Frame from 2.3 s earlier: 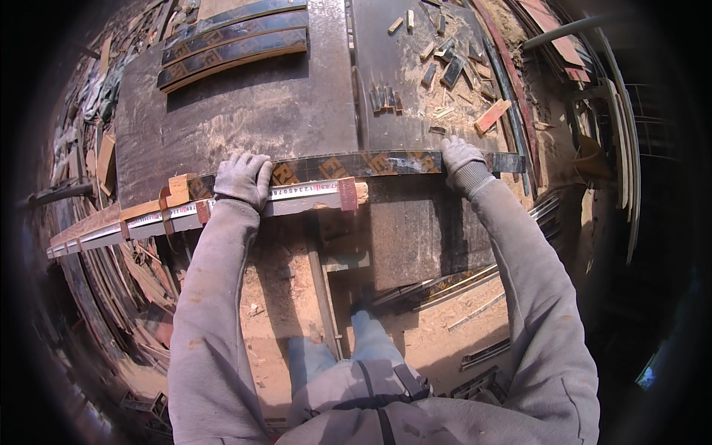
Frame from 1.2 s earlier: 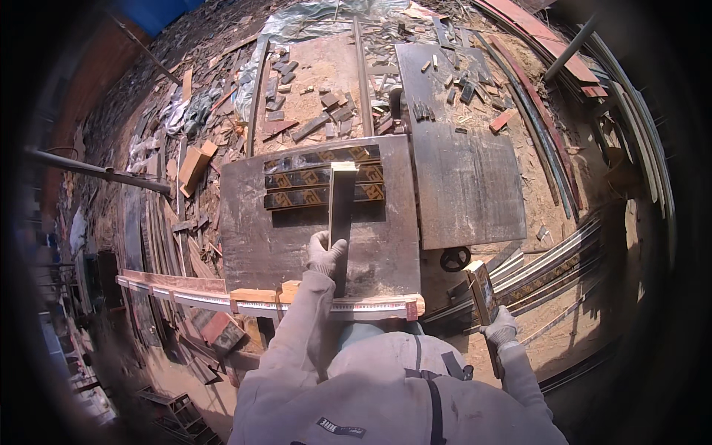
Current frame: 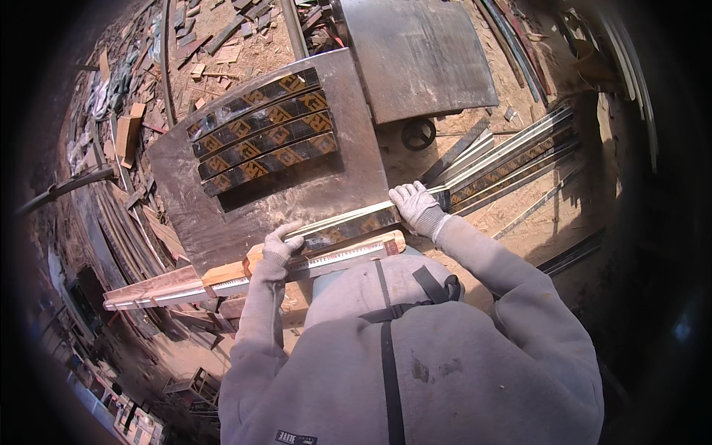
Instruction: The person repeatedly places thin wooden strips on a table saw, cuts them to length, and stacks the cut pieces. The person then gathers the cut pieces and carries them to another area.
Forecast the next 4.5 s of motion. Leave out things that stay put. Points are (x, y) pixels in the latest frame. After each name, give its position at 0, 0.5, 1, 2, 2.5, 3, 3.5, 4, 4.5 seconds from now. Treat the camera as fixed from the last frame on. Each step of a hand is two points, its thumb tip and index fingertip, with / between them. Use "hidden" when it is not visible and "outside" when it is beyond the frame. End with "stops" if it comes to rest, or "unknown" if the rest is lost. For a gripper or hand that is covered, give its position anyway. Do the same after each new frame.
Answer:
sliding saw table with ruler fence: (278, 189) (278, 189) (278, 189) (280, 185) (279, 168) (238, 69) (234, 32) stops
bundle of black plywood strips: (362, 222) (371, 222) (361, 235) (342, 237) (342, 219) (298, 114) (291, 69) (287, 65) (287, 59)
short dark plywood strip: hidden (349, 234) (340, 246) (214, 23) stops
left hand: (302, 237)/(300, 223) (351, 243)/(349, 219) (344, 250)/(342, 231) (345, 243)/(335, 219) (331, 227)/(328, 215) (270, 100)/(269, 94) (266, 49)/(265, 47) stops
right hand: (405, 214)/(391, 192) (411, 214)/(407, 207) (438, 218)/(434, 206) (419, 219)/(418, 209) (426, 205)/(416, 187) (388, 85)/(377, 71) (377, 40)/(366, 26) (374, 36)/(364, 25) (369, 39)/(364, 22)

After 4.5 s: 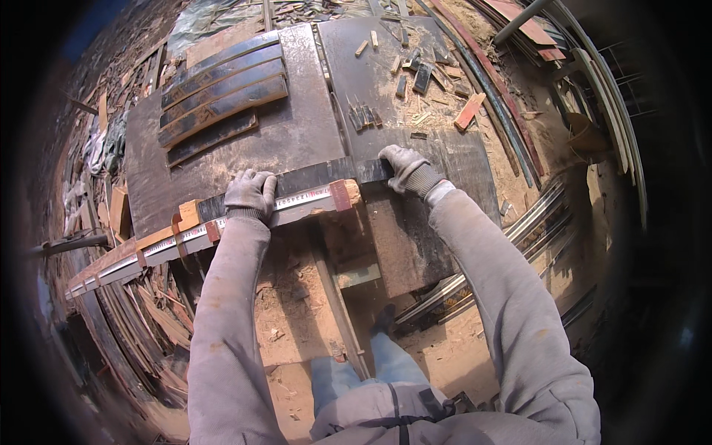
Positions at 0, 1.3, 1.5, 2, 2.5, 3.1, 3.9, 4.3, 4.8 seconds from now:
sliding saw table with ruler fence: (236, 133) (283, 298) stops
bundle of black plywood strips: (291, 184) (345, 379) (345, 379) (345, 379) (345, 379) (345, 379) (345, 379) (340, 373) (356, 373)
short dark plywood strip: (211, 138) (277, 338) (282, 341) (264, 425) outside outside outside hidden hidden
bunch of small plywood offcuts: (376, 170) (386, 381) (369, 376) (332, 419) outside outside (311, 443) hidden hidden
left hand: (272, 178)/(269, 177) (267, 359)/(232, 341) (265, 360)/(237, 343) outside/(283, 439) outside outside outside (329, 430)/(306, 430) (352, 390)/(349, 379)
right hand: (386, 179)/(381, 155) (394, 394)/(394, 381) (377, 390)/(380, 378) (342, 432)/(343, 415) outside outside (365, 441)/(372, 429) (395, 371)/(399, 361) (410, 396)/(420, 378)

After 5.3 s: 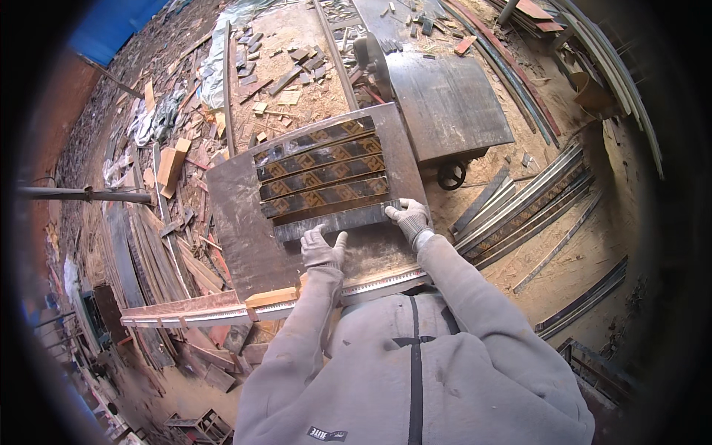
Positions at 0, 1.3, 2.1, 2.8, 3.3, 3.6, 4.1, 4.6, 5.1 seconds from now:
bundle of black strips with orange lettering: (324, 197) (324, 189) (333, 173) stops
bundle of black plywood strips: (332, 222) (331, 200) (331, 200) (331, 200) (331, 200) (331, 200) (331, 200) (341, 189) (359, 183)
left hand: (344, 237)/(318, 225) (270, 207)/(253, 203) (322, 129)/(319, 121) (345, 145)/(334, 121) (345, 148)/(344, 107) (372, 134)/(383, 115) (376, 150)/(389, 142) (388, 173)/(395, 166) (390, 206)/(398, 191)
right hand: (385, 208)/(391, 204) (385, 180)/(393, 166) (353, 180)/(346, 203) (362, 183)/(357, 205) (393, 204)/(390, 215) (431, 228)/(425, 232) (448, 233)/(441, 238) (455, 244)/(447, 246) (502, 303)/(499, 306)

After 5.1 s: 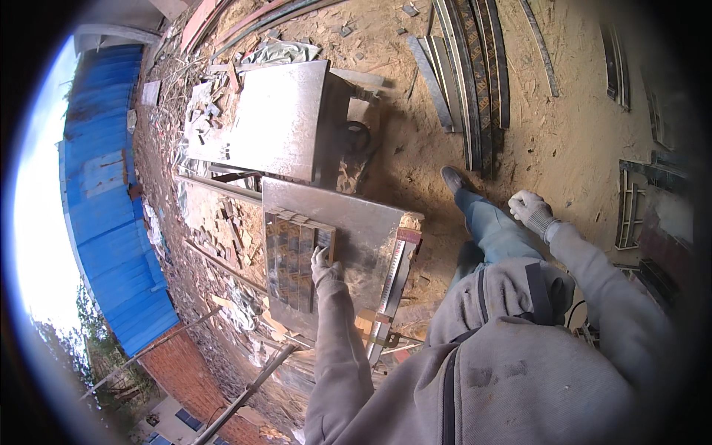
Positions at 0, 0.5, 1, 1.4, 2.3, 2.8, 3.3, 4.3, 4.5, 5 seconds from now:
bundle of black plywood strips: (323, 256) (323, 279) (323, 279) hidden hidden hidden hidden hidden hidden hidden
left hand: (334, 263)/(327, 249) (366, 273)/(350, 267) (546, 173)/(536, 181) (558, 104)/(553, 109) unknown
right hand: (510, 202)/(514, 205) (580, 273)/(580, 278) (638, 207)/(637, 212) (630, 74)/(628, 78) unknown

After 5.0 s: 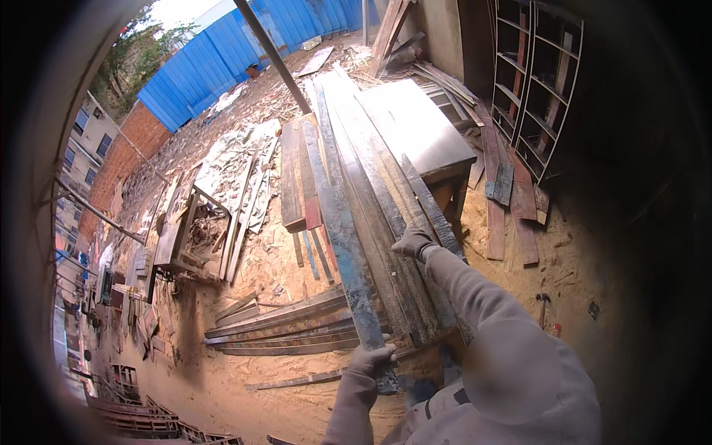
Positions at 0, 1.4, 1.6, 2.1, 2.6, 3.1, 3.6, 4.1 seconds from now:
bunch of long weathered strips: (337, 228) (314, 290) (292, 288) (307, 289) (309, 279) (307, 273) (311, 275) (321, 282)
long blue-stained wooden strip: hidden (393, 227) (393, 227) (393, 227) (407, 222) (402, 202) (383, 201) (352, 240)
left hand: (390, 345)/(388, 334) (353, 432)/(336, 421) (352, 428)/(339, 419) (355, 401)/(346, 393) (360, 399)/(352, 394) (362, 399)/(354, 395) (366, 399)/(360, 397) (362, 385)/(370, 388)
right hand: (399, 248)/(406, 228) (302, 347)/(308, 346) (291, 349)/(299, 344) (316, 322)/(338, 310) (443, 312)/(454, 301) (438, 303)/(444, 298) (409, 327)/(416, 324) (385, 380)/(389, 372)

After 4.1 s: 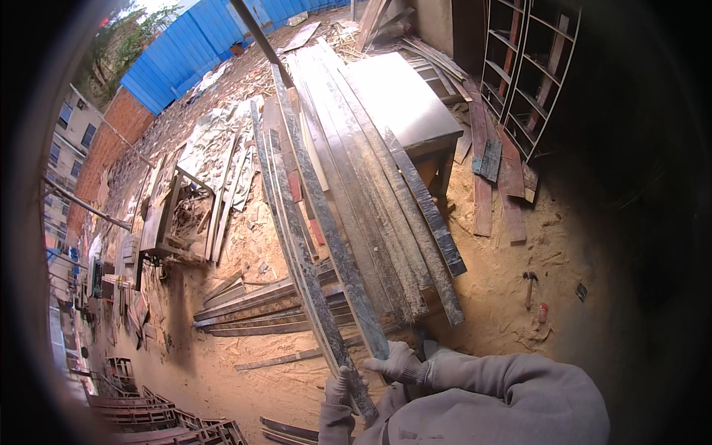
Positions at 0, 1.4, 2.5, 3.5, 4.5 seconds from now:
bunch of long weathered strips: (298, 261) (249, 340) (106, 346) (116, 296) (130, 266)
left hand: (343, 369)/(352, 371) outside (112, 369)/(113, 359) (115, 291)/(118, 292) (132, 272)/(130, 261)
right hand: (365, 365)/(369, 355) (252, 373)/(253, 379) (131, 372)/(130, 363) (132, 310)/(128, 298) (136, 268)/(137, 266)

